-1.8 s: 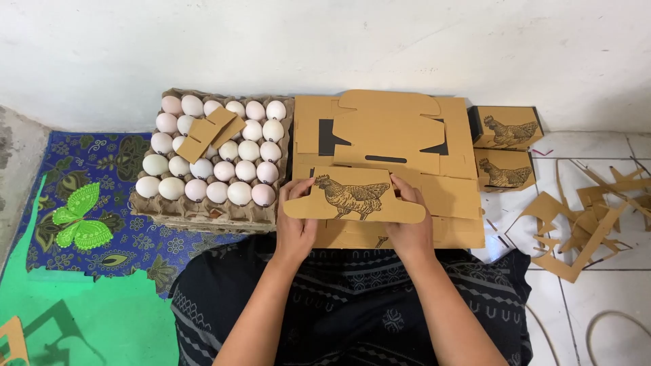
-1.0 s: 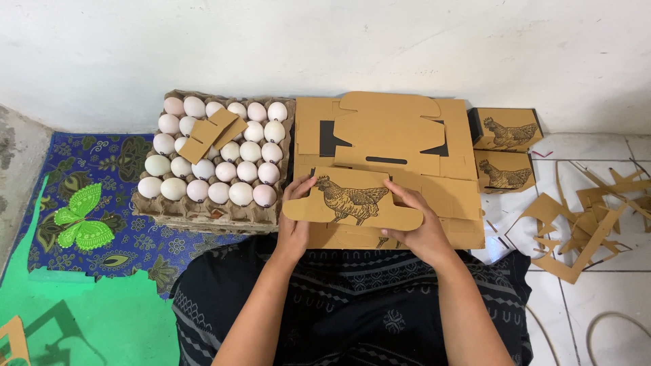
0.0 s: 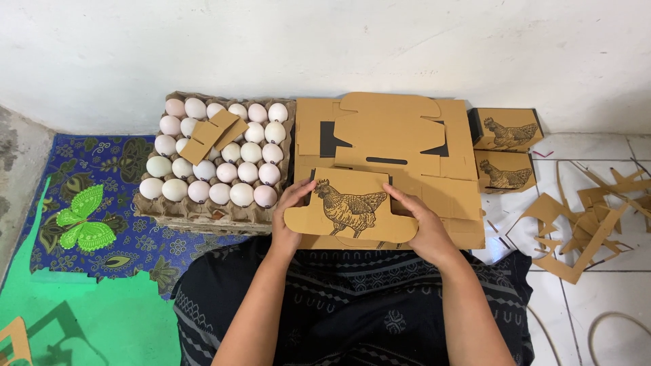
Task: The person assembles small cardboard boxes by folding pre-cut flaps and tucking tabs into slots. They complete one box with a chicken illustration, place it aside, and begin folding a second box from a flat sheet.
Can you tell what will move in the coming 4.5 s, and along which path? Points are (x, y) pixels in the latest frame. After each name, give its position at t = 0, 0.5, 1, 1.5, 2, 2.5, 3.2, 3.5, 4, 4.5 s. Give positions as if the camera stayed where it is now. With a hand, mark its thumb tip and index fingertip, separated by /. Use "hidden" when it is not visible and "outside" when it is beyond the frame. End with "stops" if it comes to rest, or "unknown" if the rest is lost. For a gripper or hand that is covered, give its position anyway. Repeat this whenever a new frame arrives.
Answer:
left hand: (317, 205)/(314, 183) (286, 186)/(295, 164) (319, 209)/(317, 175) (319, 210)/(318, 175) (321, 209)/(321, 179) (314, 230)/(309, 172) (326, 209)/(314, 183) (326, 203)/(312, 183) (323, 207)/(309, 180) (316, 208)/(316, 187)
right hand: (383, 234)/(385, 185) (419, 185)/(415, 171) (389, 203)/(394, 176) (385, 205)/(391, 176) (377, 215)/(387, 181) (418, 225)/(407, 179) (388, 228)/(389, 185) (379, 229)/(385, 186) (377, 228)/(385, 188) (377, 231)/(382, 192)

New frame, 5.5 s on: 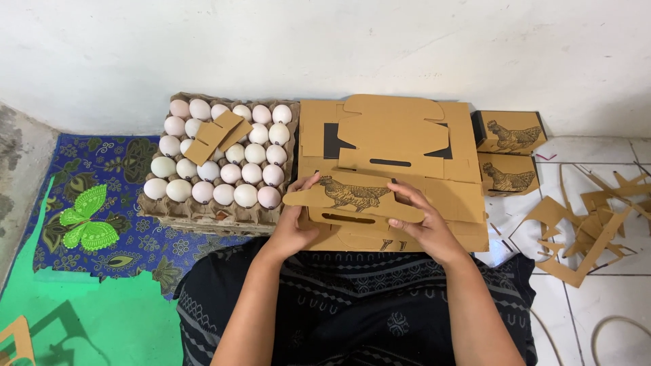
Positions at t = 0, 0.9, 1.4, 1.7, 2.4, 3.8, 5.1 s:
left hand: (316, 227)/(322, 177) (343, 235)/(327, 188) (346, 236)/(328, 186) (345, 238)/(323, 184) (344, 239)/(322, 190) (345, 237)/(321, 193) (341, 243)/(323, 203)
right hand: (387, 220)/(389, 184) (388, 213)/(390, 181) (377, 229)/(389, 188) (377, 239)/(393, 191) (376, 238)/(391, 194) (403, 205)/(409, 180) (375, 245)/(396, 180)

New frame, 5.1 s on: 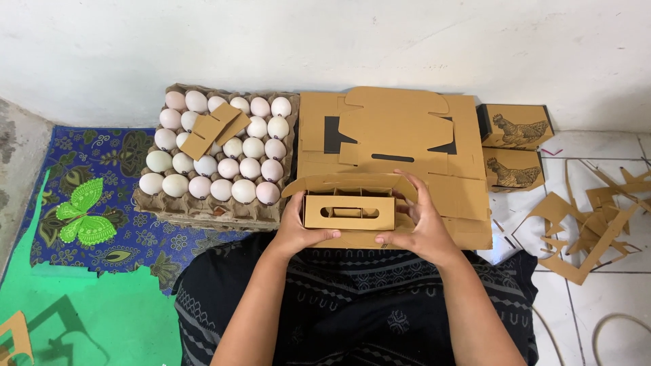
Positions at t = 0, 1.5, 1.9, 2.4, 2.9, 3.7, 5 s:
left hand: (341, 239)/(322, 199) (350, 218)/(330, 189) (347, 216)/(331, 191) (348, 214)/(331, 189) (347, 215)/(328, 187) (341, 221)/(323, 187) (339, 224)/(325, 184)
right hand: (376, 243)/(398, 176) (365, 213)/(367, 202) (367, 213)/(371, 206) (362, 217)/(366, 212) (402, 212)/(382, 210) (409, 199)/(405, 189) (402, 205)/(390, 187)

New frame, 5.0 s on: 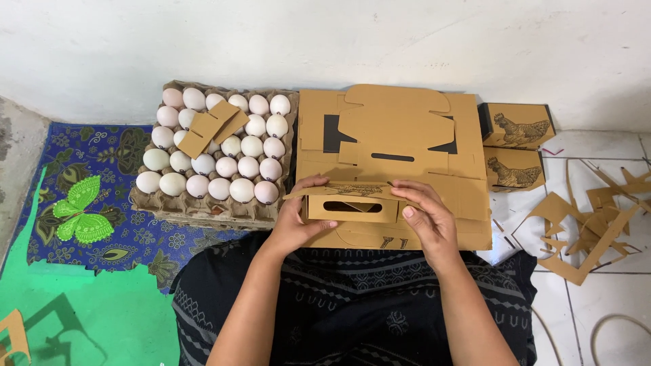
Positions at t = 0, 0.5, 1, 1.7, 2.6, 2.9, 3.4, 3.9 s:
left hand: (340, 224)/(326, 184) (338, 224)/(324, 188) (336, 223)/(320, 180) (309, 225)/(311, 176) (297, 207)/(309, 193) (304, 210)/(318, 187) (303, 205)/(314, 186) (305, 229)/(312, 186)
right hand: (404, 206)/(392, 188) (396, 216)/(390, 195) (390, 221)/(388, 196) (390, 219)/(389, 196) (387, 232)/(384, 211) (389, 227)/(388, 206) stops

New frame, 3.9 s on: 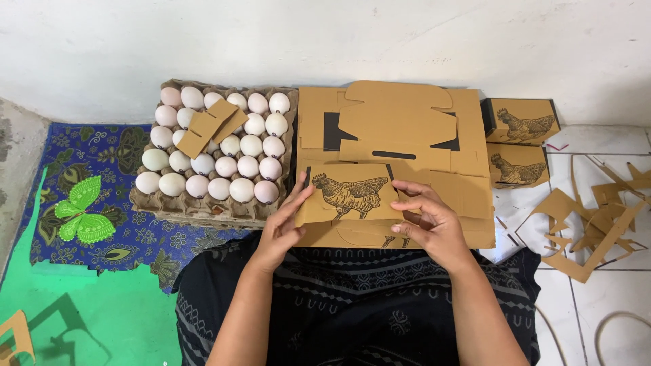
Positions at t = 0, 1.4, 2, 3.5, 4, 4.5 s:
left hand: (306, 229)/(313, 186) (308, 216)/(315, 190) (304, 212)/(311, 194) stops
right hand: (390, 226)/(391, 205) (390, 224)/(392, 196) (391, 225)/(393, 195) (401, 208)/(402, 204) (397, 211)/(405, 184) (394, 218)/(398, 185)

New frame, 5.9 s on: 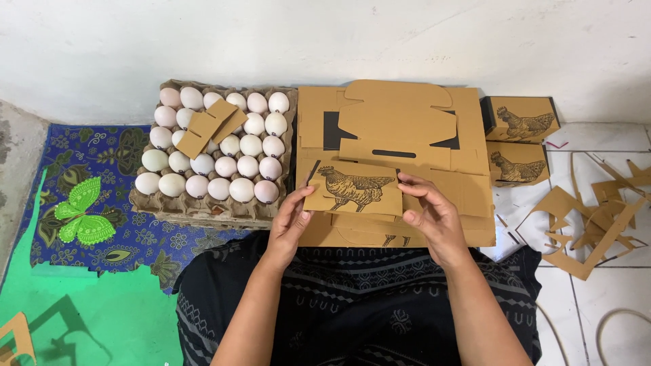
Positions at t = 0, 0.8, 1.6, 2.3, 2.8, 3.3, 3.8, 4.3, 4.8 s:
left hand: (306, 210)/(312, 191) (308, 211)/(312, 190) (305, 205)/(307, 178) (313, 213)/(315, 176) (321, 215)/(316, 175) (324, 215)/(314, 177) (324, 214)/(313, 172) stops
right hand: (399, 211)/(399, 186) (394, 220)/(401, 189) (393, 220)/(400, 188) (397, 217)/(398, 182) (395, 217)/(395, 182) (397, 218)/(394, 176) (391, 226)/(385, 180) stops

